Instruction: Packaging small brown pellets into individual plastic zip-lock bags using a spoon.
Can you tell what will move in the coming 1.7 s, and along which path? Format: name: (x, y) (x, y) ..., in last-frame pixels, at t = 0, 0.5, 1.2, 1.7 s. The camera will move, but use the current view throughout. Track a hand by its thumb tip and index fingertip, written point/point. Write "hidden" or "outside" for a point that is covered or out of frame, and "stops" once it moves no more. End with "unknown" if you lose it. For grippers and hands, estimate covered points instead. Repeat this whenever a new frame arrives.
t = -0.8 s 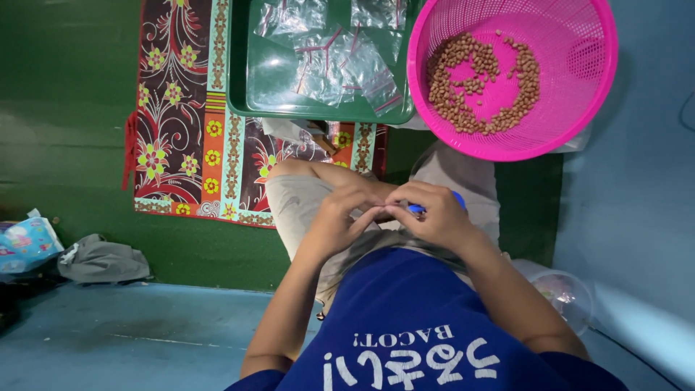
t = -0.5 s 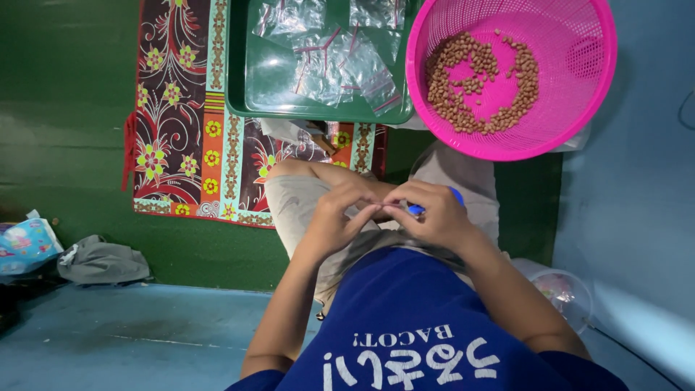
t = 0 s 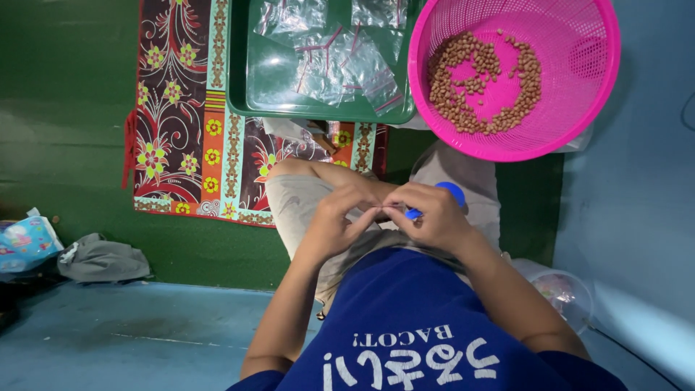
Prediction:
left hand: (381, 207)/(381, 201) (379, 211)/(375, 211) stops

